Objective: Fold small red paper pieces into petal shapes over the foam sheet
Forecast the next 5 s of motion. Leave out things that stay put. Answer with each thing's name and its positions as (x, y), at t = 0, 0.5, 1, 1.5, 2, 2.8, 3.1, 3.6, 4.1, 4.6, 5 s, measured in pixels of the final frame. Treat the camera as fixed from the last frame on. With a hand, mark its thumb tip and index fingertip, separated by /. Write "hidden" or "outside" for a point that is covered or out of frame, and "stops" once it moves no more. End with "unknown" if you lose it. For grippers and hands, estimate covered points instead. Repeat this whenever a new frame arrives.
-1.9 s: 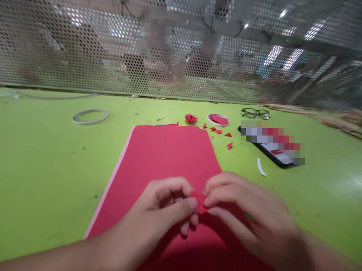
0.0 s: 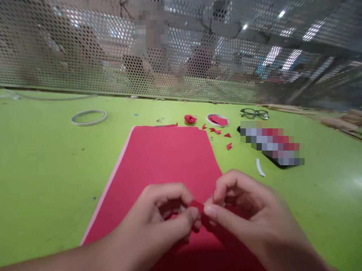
small folded red paper piece: (198, 207) (199, 206) (201, 206) (202, 199) (204, 200) (199, 207) (204, 202) (204, 210) (202, 208) (203, 218) (202, 220)
left hand: (202, 210)/(198, 224) (205, 210)/(200, 225) (208, 210)/(204, 230) (205, 203)/(204, 220) (198, 208)/(194, 231) (207, 212)/(195, 226) (203, 206)/(202, 210) (199, 213)/(203, 219) (205, 214)/(203, 221) (202, 214)/(207, 234) (198, 216)/(199, 234)
right hand: (206, 207)/(215, 209) (206, 201)/(212, 222) (212, 204)/(219, 241) (197, 194)/(205, 211) (205, 201)/(206, 212) (200, 216)/(193, 222) (202, 204)/(200, 219) (198, 220)/(206, 216) (206, 209)/(211, 225) (201, 221)/(209, 216) (202, 238)/(209, 218)

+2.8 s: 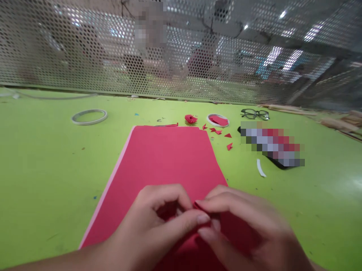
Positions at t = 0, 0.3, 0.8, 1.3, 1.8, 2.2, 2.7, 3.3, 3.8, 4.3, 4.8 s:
small folded red paper piece: (200, 208) (205, 203) (205, 210) (202, 208) (204, 219) (203, 221) (202, 221) (202, 218) stops
left hand: (208, 212)/(196, 227) (204, 206)/(203, 211) (200, 213)/(204, 219) (206, 214)/(203, 222) (203, 215)/(208, 235) (198, 217)/(200, 234) (203, 218)/(204, 234) (203, 219)/(208, 238) (203, 220)/(204, 236) (206, 222)/(201, 239) (204, 222)/(199, 234)
right hand: (201, 216)/(193, 222) (203, 204)/(201, 220) (199, 220)/(207, 216) (207, 210)/(212, 225) (202, 221)/(211, 217) (203, 239)/(211, 218) (205, 223)/(209, 225) (203, 233)/(212, 225) (206, 223)/(211, 231) (200, 213)/(211, 227) (204, 223)/(212, 224)

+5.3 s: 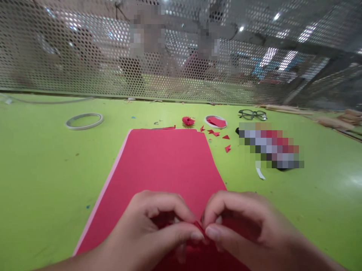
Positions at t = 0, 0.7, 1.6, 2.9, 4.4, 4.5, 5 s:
small folded red paper piece: (200, 228) (201, 226) (200, 227) (197, 203) (192, 220) (194, 220) (192, 210)
left hand: (202, 230)/(201, 243) (204, 230)/(200, 245) (204, 227)/(195, 241) (198, 210)/(200, 200) (196, 217)/(188, 221) (195, 214)/(189, 217) (201, 218)/(193, 207)
right hand: (204, 232)/(209, 240) (210, 223)/(209, 243) (212, 220)/(207, 236) (196, 210)/(192, 217) (197, 219)/(208, 231) (195, 210)/(204, 228) (209, 203)/(203, 223)

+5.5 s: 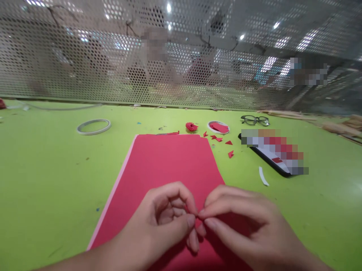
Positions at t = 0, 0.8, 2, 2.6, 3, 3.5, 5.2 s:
small folded red paper piece: (199, 220) (197, 225) (203, 215) (202, 219) (204, 225) (204, 226) (205, 134)
left hand: (210, 219)/(195, 218) (208, 207)/(200, 216) (202, 215)/(205, 237) (199, 215)/(201, 234) (204, 221)/(203, 243) (199, 223)/(203, 240) unknown
right hand: (207, 212)/(198, 227) (222, 220)/(201, 240) (208, 213)/(207, 227) (211, 222)/(211, 235) (207, 236)/(213, 236) (204, 228)/(210, 235) (214, 123)/(214, 119)

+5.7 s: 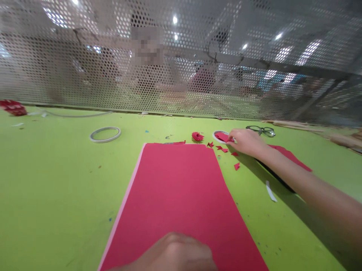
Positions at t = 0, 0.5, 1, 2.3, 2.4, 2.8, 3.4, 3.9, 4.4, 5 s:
small red paper rectangle: (225, 138) (229, 130) (207, 213) (220, 227) (221, 229) (216, 228) (215, 227) (216, 229) (213, 238) (217, 239)
right hand: (226, 142)/(224, 136) (235, 138)/(235, 141) (228, 218)/(227, 234) (224, 213)/(222, 217) (223, 216)/(221, 215) (217, 244)/(226, 246) (220, 235)/(237, 245) (221, 227)/(247, 250) unknown

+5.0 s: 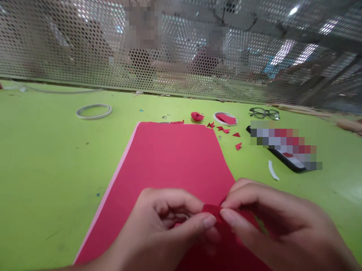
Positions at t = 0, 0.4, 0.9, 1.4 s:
left hand: (220, 217)/(220, 233) (228, 226)/(224, 237) (222, 220)/(209, 245) (227, 233)/(206, 252)
right hand: (219, 207)/(221, 229) (215, 203)/(219, 216) (220, 210)/(223, 232) (220, 212)/(220, 236)

